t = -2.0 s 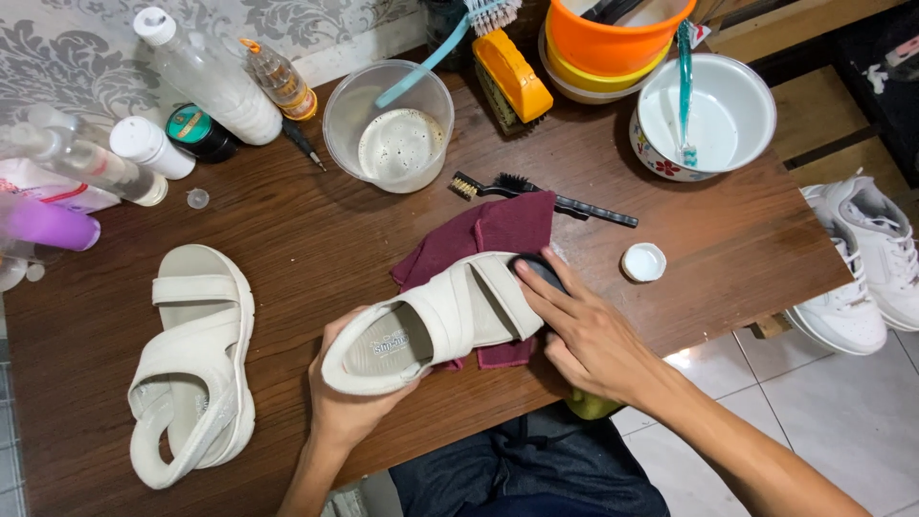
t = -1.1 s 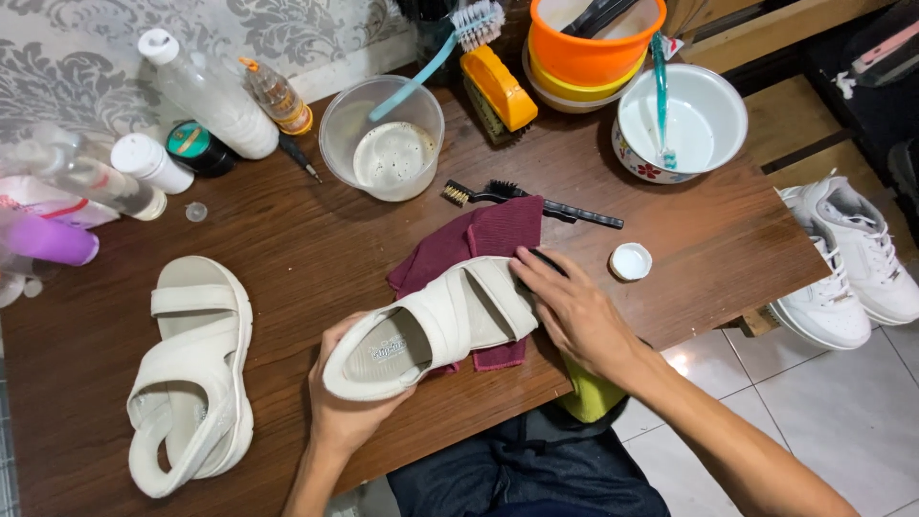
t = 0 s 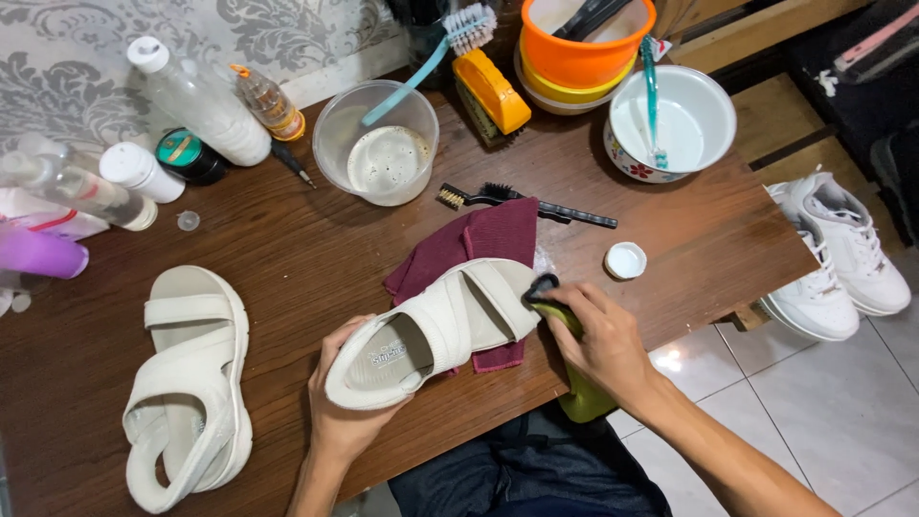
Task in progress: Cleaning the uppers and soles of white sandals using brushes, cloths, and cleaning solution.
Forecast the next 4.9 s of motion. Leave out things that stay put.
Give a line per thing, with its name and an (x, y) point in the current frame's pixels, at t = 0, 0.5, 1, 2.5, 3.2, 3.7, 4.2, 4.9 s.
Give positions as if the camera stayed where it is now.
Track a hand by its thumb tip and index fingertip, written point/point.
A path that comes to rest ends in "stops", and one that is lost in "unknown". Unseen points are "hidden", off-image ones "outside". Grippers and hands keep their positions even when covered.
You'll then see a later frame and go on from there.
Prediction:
grey and lime-green cloth: (580, 376) (580, 378) (576, 374) (585, 377) (581, 372) (590, 383) (582, 391) (560, 389)
left hand: (420, 388)/(367, 322) (418, 385)/(366, 319) (420, 382)/(365, 318) (419, 377)/(363, 314) (417, 383)/(366, 317) (421, 382)/(364, 316) (435, 392)/(369, 342) (440, 391)/(370, 343)
right hand: (542, 312)/(542, 291) (520, 293)/(508, 269) (512, 277)/(498, 256) (557, 321)/(541, 306) (557, 318)/(535, 305) (547, 327)/(525, 307) (495, 363)/(488, 322) (454, 353)/(468, 282)

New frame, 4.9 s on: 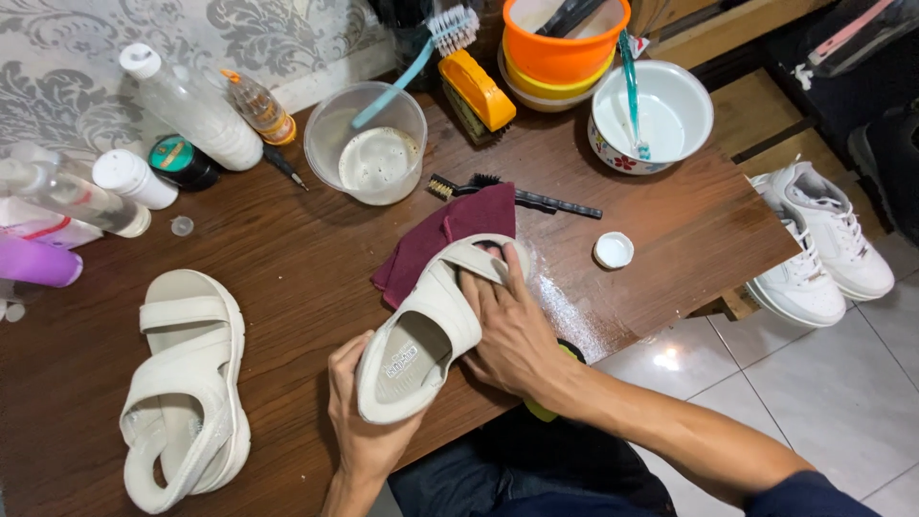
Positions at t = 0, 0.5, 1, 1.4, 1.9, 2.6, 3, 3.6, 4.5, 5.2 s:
grey and lime-green cloth: (554, 376) (561, 369) (570, 372) (548, 399) (542, 400) (565, 393) (546, 396) (510, 371) (518, 387) (519, 392)
right hand: (450, 346)/(461, 274) (479, 328)/(471, 283) (474, 335)/(459, 278) (472, 335)/(446, 290) (480, 331)/(454, 297) (558, 339)/(527, 332) (502, 321)/(491, 279) (470, 373)/(469, 346) (449, 354)/(444, 347) (458, 349)/(419, 341)

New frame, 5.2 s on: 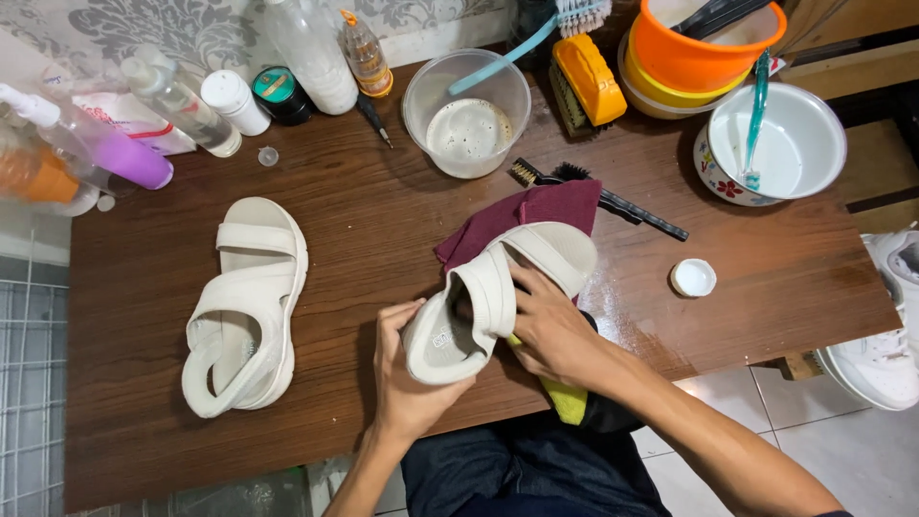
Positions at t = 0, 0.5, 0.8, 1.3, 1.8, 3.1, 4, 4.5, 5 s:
white strappy sandal: (492, 299) (498, 301) (503, 297) (560, 316) (582, 311) (412, 309) (372, 322) (416, 306) (471, 316)
grey and lime-green cloth: (573, 396) (589, 406) (578, 386) (563, 430) (583, 398) outside (844, 304) stops
maroon cloth: (520, 215) (520, 215) (520, 215) (520, 215) (520, 215) (520, 215) (529, 285) (537, 354) (536, 370)
left hand: (484, 364)/(419, 307) (481, 366)/(416, 306) (503, 354)/(419, 307) (532, 367)/(495, 341) (551, 403)/(537, 376) (421, 383)/(326, 353) (420, 381)/(324, 396) (459, 389)/(371, 371) (497, 439)/(444, 366)
right hand: (507, 338)/(472, 321) (560, 349)/(541, 345) (587, 366)/(554, 355) (551, 431)/(568, 385) (562, 407)/(578, 351) outside (557, 293)/(540, 282) (524, 354)/(505, 336) (551, 311)/(551, 305)

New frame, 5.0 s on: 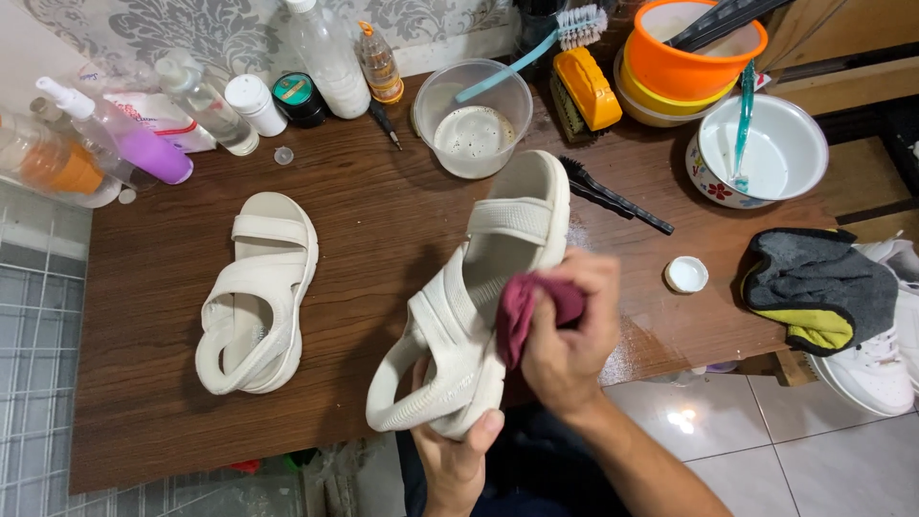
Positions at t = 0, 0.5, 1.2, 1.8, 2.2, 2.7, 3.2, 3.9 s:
white strappy sandal: (471, 299) (488, 318) (504, 299) (455, 274) (489, 309) (478, 313) (431, 322) (444, 256)
maroon cloth: (531, 310) (585, 275) (593, 272) (550, 310) (564, 268) (525, 286) (528, 287) (523, 293)
left hand: (495, 414)/(445, 347) (473, 427)/(463, 373) (430, 362)/(522, 365) (405, 361)/(471, 325) (455, 416)/(457, 355) (435, 383)/(359, 348) (408, 342)/(391, 301) (413, 224)/(397, 195)
right hand: (547, 284)/(546, 277) (625, 194)/(572, 162) (576, 164)/(565, 183) (607, 235)/(603, 246) (634, 172)/(547, 150) (554, 306)/(487, 276) (511, 287)/(493, 248) (487, 334)/(477, 300)

